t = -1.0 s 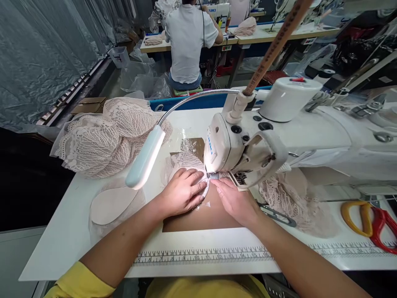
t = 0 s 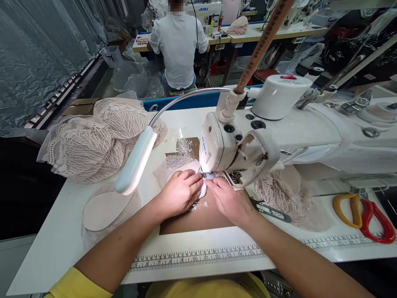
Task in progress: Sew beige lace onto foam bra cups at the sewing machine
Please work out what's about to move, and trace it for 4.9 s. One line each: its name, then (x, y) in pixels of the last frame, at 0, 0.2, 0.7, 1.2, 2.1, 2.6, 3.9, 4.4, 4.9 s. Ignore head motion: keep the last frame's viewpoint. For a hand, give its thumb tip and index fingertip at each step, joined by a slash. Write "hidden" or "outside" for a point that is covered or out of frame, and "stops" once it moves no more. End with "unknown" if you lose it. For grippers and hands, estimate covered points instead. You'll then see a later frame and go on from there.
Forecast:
foam bra cup with beige lace: (182, 177) (180, 177) (181, 178) (180, 179) (176, 165) (164, 164) (161, 161) stops
foam bra cup with beige lace: (108, 211) (108, 211) (108, 211) (108, 211) (108, 211) (108, 211) (204, 217) (198, 214) (190, 208)
left hand: (201, 191)/(206, 181) (203, 199)/(202, 188) (202, 197)/(200, 193) (201, 197)/(205, 192) (193, 178)/(194, 172) (175, 174)/(176, 159) (200, 196)/(201, 193) (202, 197)/(205, 182) (196, 191)/(204, 179)
right hand: (216, 188)/(205, 180) (217, 188)/(206, 179) (208, 190)/(204, 190) (216, 196)/(206, 194) (215, 190)/(203, 182) (213, 191)/(205, 184) (209, 206)/(216, 212) (210, 194)/(206, 183) (215, 188)/(207, 182)

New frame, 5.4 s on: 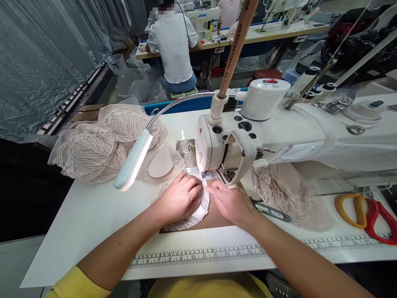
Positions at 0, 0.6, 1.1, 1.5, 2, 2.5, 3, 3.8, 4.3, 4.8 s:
foam bra cup with beige lace: (186, 204) (184, 198) (183, 194) (184, 189) (183, 183) (182, 180) stops
left hand: (201, 197)/(205, 189) (196, 194)/(206, 185) (199, 193)/(207, 183) (197, 191)/(205, 183) (196, 188)/(204, 178) (198, 192)/(202, 180) (193, 186)/(190, 191) (195, 191)/(197, 189) (197, 196)/(204, 187) (191, 195)/(201, 190)
right hand: (217, 191)/(206, 191) (217, 185)/(208, 181) (214, 186)/(205, 180) (213, 187)/(205, 181) (214, 188)/(203, 181) (214, 189)/(202, 182) (218, 191)/(204, 182) (218, 194)/(201, 186) (221, 192)/(204, 184) (219, 196)/(203, 191)

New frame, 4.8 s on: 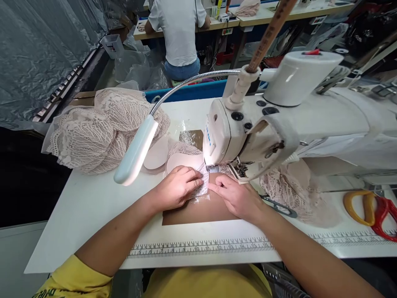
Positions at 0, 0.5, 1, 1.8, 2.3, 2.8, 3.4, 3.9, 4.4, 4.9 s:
foam bra cup with beige lace: (187, 171) (187, 171) (186, 169) (187, 168) (185, 162) (182, 160) (190, 187) (187, 183) (185, 180) (177, 166)
left hand: (195, 189)/(205, 183) (195, 191)/(206, 190) (196, 193)/(207, 191) (201, 184)/(208, 174) (198, 181)/(208, 174) (197, 178)/(206, 168) (208, 195)/(206, 186) (207, 190)/(210, 178) (202, 186)/(209, 177) (194, 174)/(200, 167)
right hand: (224, 190)/(207, 185) (222, 195)/(208, 194) (223, 195)/(209, 194) (223, 194)/(211, 194) (224, 182)/(209, 174) (222, 183)/(209, 175) (226, 182)/(214, 176) (221, 187)/(211, 183) (224, 192)/(212, 189) (218, 184)/(207, 176)

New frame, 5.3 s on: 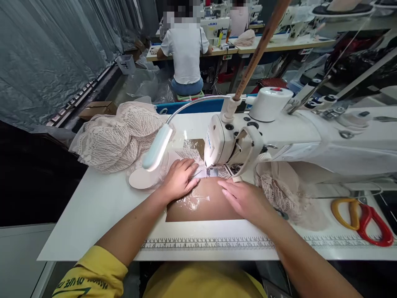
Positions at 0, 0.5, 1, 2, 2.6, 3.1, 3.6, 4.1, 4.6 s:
foam bra cup with beige lace: (145, 175) (145, 175) (145, 175) (145, 175) (145, 175) (168, 180) (180, 195) (190, 212) (192, 212)
foam bra cup with beige lace: (181, 168) (194, 209) (193, 213) (187, 228) (200, 234) (213, 227) (247, 237) (239, 233) (239, 233)
dark metal thread snips: (280, 214) (259, 207) (248, 201) (211, 193) (209, 197) (219, 192) (224, 194) (211, 187) (213, 184)
left hand: (199, 178)/(200, 166) (199, 220)/(209, 209) (198, 190)/(195, 188) (203, 201)/(198, 207) (192, 200)/(200, 187) (160, 168)/(159, 159) (183, 180)/(186, 173) (198, 196)/(199, 184) (202, 194)/(200, 194)
right hand: (227, 189)/(218, 183) (266, 206)/(249, 196) (248, 204)/(235, 193) (203, 195)/(199, 192) (200, 199)/(200, 197) (218, 191)/(208, 186) (219, 197)/(214, 198) (201, 190)/(201, 191) (211, 185)/(204, 179)

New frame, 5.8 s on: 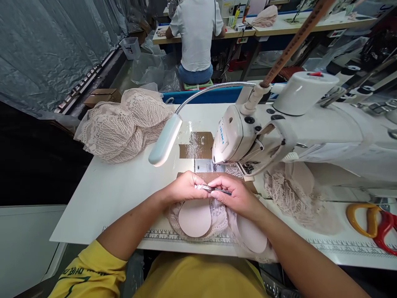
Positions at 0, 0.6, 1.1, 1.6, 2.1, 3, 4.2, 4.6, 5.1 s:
foam bra cup with beige lace: (197, 214) (206, 213) (207, 211) (207, 207) (198, 212) (203, 199) (203, 205) (204, 202) (203, 197)
dark metal thread snips: (220, 191) (228, 186) (233, 186) (234, 191) (228, 187) hidden (223, 191) (221, 189) (219, 186)
left hand: (214, 196)/(205, 198) (196, 165)/(204, 179) (187, 160)/(196, 177) (187, 189)/(192, 183) (200, 181)/(198, 185) (201, 176)/(199, 168) (214, 192)/(217, 185) (214, 190)/(216, 174) (210, 185)/(210, 181)
right hand: (212, 192)/(209, 190) (218, 186)/(216, 187) (224, 186)/(225, 189) (227, 193)/(226, 196) (215, 189)/(214, 183) unknown

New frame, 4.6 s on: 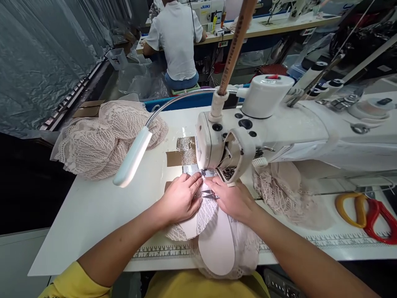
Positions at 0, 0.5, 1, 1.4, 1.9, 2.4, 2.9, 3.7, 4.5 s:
foam bra cup with beige lace: (191, 213) (189, 208) (188, 206) (186, 200) (183, 190) (180, 182) (180, 176) (183, 207) (178, 230)
dark metal thread snips: (211, 195) (209, 192) (211, 198) (210, 195) (210, 196) (211, 197) (209, 194) (215, 192) (198, 196)
left hand: (202, 197)/(204, 180) (199, 192)/(199, 187) (200, 196)/(206, 185) (196, 191)/(204, 180) (196, 188)/(205, 181) (198, 187)/(204, 182) (193, 180)/(201, 176) (176, 184)/(174, 179) (177, 206)/(175, 200)
right hand: (218, 192)/(205, 182) (220, 189)/(206, 177) (221, 194)/(205, 185) (218, 191)/(207, 185) (219, 191)/(206, 183) (219, 192)/(206, 186) (217, 190)/(206, 181) (210, 193)/(204, 185) (188, 196)/(186, 177)

